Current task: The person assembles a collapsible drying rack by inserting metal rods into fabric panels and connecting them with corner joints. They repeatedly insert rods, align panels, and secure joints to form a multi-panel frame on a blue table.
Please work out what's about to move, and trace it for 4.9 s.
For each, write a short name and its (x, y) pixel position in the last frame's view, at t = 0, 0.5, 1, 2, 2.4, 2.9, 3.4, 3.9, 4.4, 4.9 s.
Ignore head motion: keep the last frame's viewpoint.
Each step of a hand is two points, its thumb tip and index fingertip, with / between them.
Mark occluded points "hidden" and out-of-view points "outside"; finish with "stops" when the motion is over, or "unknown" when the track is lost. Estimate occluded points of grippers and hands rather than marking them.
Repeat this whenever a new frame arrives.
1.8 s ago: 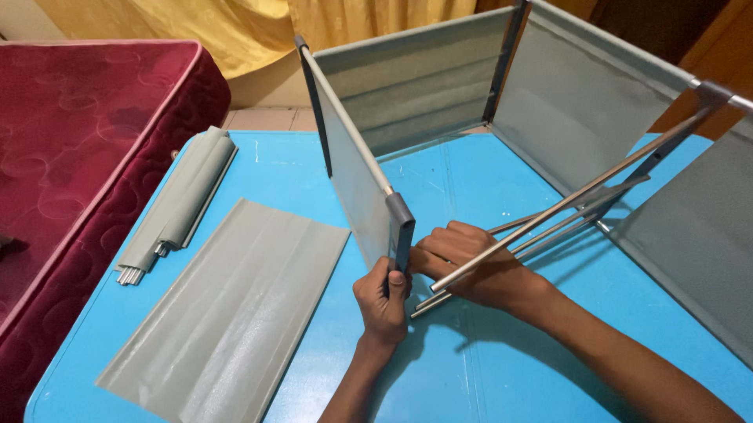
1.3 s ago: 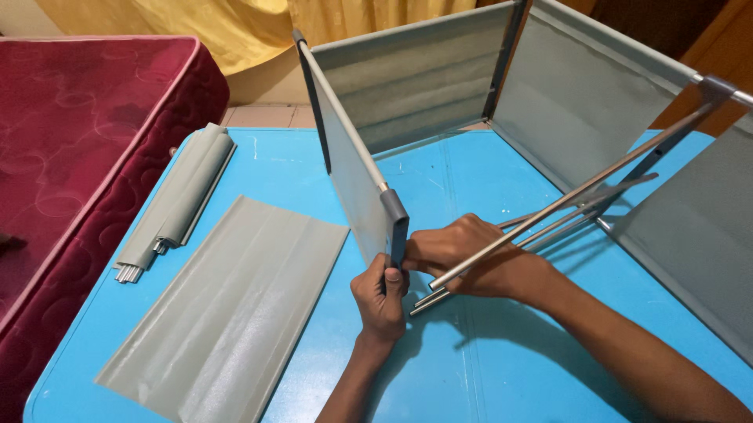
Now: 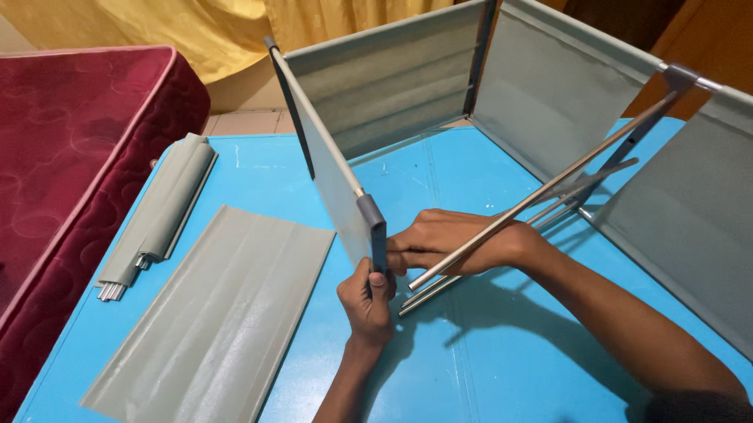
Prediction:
loose silver metal rod: (515, 208) (509, 209) (517, 216) (511, 218) (500, 250) (496, 236) (525, 286) (547, 329) (397, 329) (319, 357)
left hand: (375, 275)/(394, 277) (381, 270)/(397, 274) (377, 270)/(392, 273) (367, 273)/(385, 261) (361, 268)/(381, 264) (364, 265)/(382, 263) (374, 261)/(374, 244) (391, 326)/(383, 315) (185, 329)/(197, 325) (238, 376)/(228, 364)
right hand: (394, 262)/(399, 268) (400, 267)/(401, 254) (402, 268)/(395, 259) (401, 259)/(391, 248) (395, 264)/(402, 271) (405, 264)/(395, 249) (439, 329)/(418, 287) (412, 352)/(407, 315) (443, 348)/(432, 319) (364, 367)/(335, 335)

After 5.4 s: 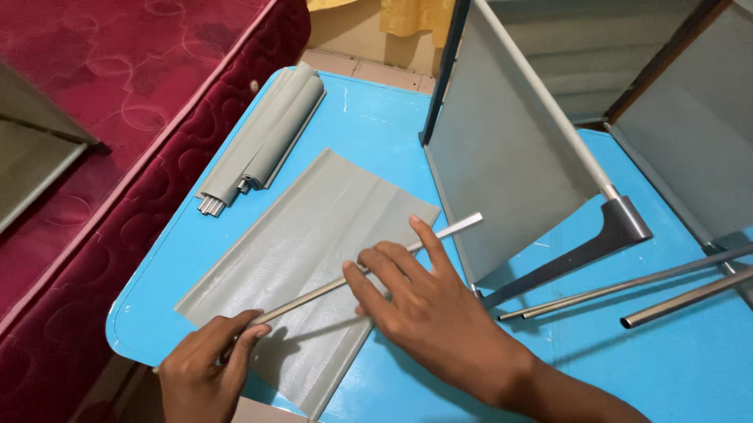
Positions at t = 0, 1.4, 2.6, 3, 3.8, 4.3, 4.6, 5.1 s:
loose silver metal rod: (329, 287) (348, 228) (306, 209) stops
left hand: (266, 323)/(257, 316) (311, 289)/(312, 272) (271, 268)/(266, 260) (270, 270)/(266, 264) (265, 268)/(269, 259) (267, 266)/(267, 256) (269, 262)/(274, 263) (268, 266)/(262, 249)
right hand: (364, 309)/(351, 263) (342, 269)/(335, 234) (347, 269)/(342, 243) (355, 272)/(352, 249) stops

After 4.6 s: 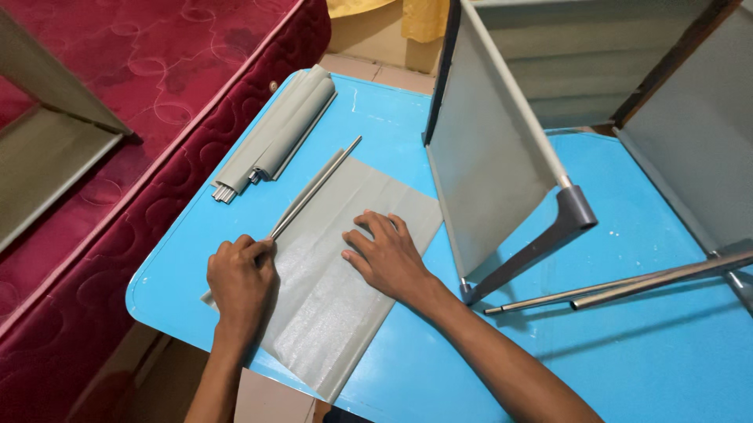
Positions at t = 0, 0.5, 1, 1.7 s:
loose silver metal rod: (309, 196) (305, 199) (303, 201) (293, 225)
flat grey fabric panel: (327, 268) (327, 268) (327, 268) (309, 297)
left hand: (268, 246)/(273, 247) (267, 250)/(263, 233) (268, 247)/(255, 236) (251, 243)/(258, 243)
right hand: (346, 256)/(347, 237) (346, 257)/(346, 239) (345, 256)/(346, 238) (327, 295)/(337, 275)

